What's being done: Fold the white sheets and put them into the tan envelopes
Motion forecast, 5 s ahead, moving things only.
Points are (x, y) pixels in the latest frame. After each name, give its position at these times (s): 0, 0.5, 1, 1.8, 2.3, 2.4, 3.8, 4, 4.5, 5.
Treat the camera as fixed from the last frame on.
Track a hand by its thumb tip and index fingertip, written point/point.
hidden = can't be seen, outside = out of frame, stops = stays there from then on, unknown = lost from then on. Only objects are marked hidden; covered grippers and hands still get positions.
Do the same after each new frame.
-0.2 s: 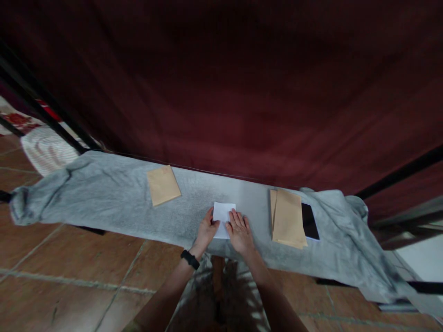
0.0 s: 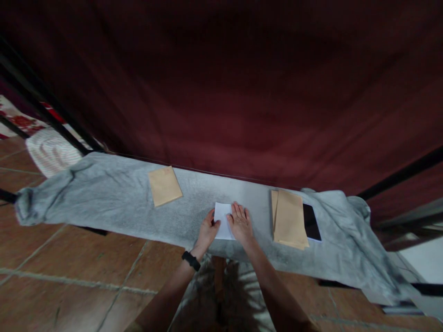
folded white sheet: (224, 220) (225, 221) (225, 224) (240, 209) (234, 215) stops
tan envelope: (165, 186) (165, 186) (165, 186) (165, 186) (165, 186) (165, 186) (165, 184) (172, 190) (212, 217) (219, 225)
left hand: (221, 223)/(218, 210) (220, 223)/(218, 211) (221, 224)/(217, 212) (223, 214)/(224, 215) (224, 214)/(225, 210) (224, 213)/(225, 206) (172, 200)/(174, 199) (182, 209)/(185, 209) (226, 243)/(233, 239) (229, 257)/(243, 230)
right hand: (229, 216)/(232, 206) (228, 227)/(232, 214) (226, 241)/(228, 224) (245, 218)/(238, 216) (248, 223)/(247, 220) (248, 225)/(247, 218) (239, 231)/(241, 217) (240, 231)/(241, 219) (232, 234)/(228, 234) (243, 233)/(241, 229)

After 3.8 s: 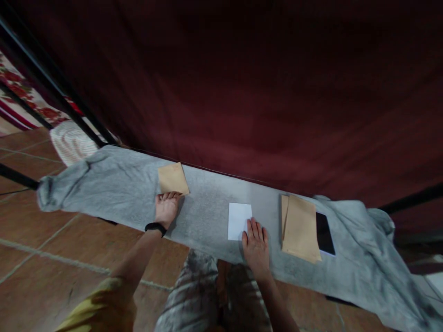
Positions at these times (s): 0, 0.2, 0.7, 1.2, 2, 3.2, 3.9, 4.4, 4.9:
tan envelope: (173, 181) (179, 187) (217, 221) (225, 230) (229, 238) (230, 244) (229, 236) (218, 225) (195, 227)
left hand: (179, 198)/(181, 196) (189, 208)/(191, 208) (232, 248)/(239, 244) (234, 263)/(251, 237) (232, 261)/(244, 223) (227, 265)/(240, 226) (220, 253)/(230, 218) (212, 239)/(221, 209) (188, 241)/(191, 212)
right hand: (246, 235)/(248, 221) (246, 236)/(248, 222) (238, 238)/(234, 238) (250, 239)/(247, 234) (253, 239)/(252, 233) (250, 248)/(245, 240) unknown

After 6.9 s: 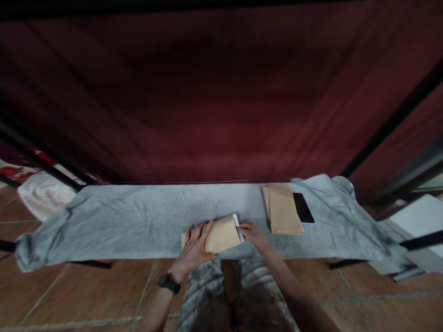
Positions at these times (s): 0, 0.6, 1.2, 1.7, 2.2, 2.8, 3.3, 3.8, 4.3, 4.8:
tan envelope: (213, 236) (214, 238) (216, 235) (231, 208) (223, 215) stops
left hand: (213, 256)/(212, 222) (215, 257)/(216, 224) (216, 254)/(216, 224) (222, 227)/(218, 222) (218, 233)/(215, 217) (232, 207)/(230, 197) (234, 215)/(234, 204) unknown

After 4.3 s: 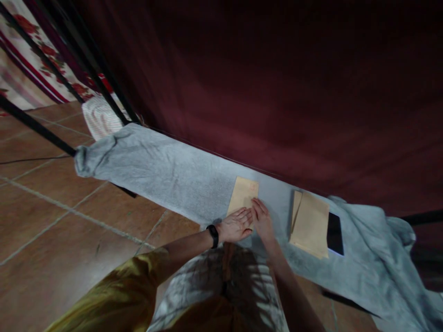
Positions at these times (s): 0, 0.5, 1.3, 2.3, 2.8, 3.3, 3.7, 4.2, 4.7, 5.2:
left hand: (252, 234)/(255, 220) (251, 246)/(257, 227) (247, 241)/(253, 232) (254, 200)/(256, 191) (247, 215)/(248, 201) (239, 230)/(244, 219) (236, 236)/(238, 221) unknown
right hand: (254, 211)/(250, 202) (249, 192)/(251, 183) (246, 206)/(247, 196) (245, 216)/(247, 205) (247, 216)/(247, 204) (248, 216)/(247, 205) (248, 216)/(248, 205) (245, 229)/(249, 216) (244, 231)/(249, 217) (248, 230)/(244, 228)

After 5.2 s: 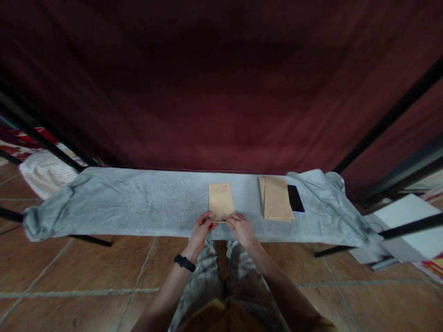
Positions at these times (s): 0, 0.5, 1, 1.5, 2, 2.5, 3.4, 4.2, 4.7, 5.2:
left hand: (215, 218)/(212, 214) (217, 219)/(212, 216) (217, 221)/(212, 216) (217, 221)/(211, 219) (216, 221)/(211, 218) (217, 221)/(214, 217) (214, 224)/(215, 209) (232, 192)/(231, 183) (224, 213)/(223, 203) (221, 212)/(218, 207)
right hand: (228, 223)/(225, 223) (226, 225)/(223, 219) (220, 222)/(219, 213) (219, 198)/(221, 190) (223, 226)/(225, 214) (225, 232)/(218, 220) (232, 229)/(228, 219) (227, 233)/(226, 217) (226, 236)/(224, 225) (232, 233)/(228, 222)

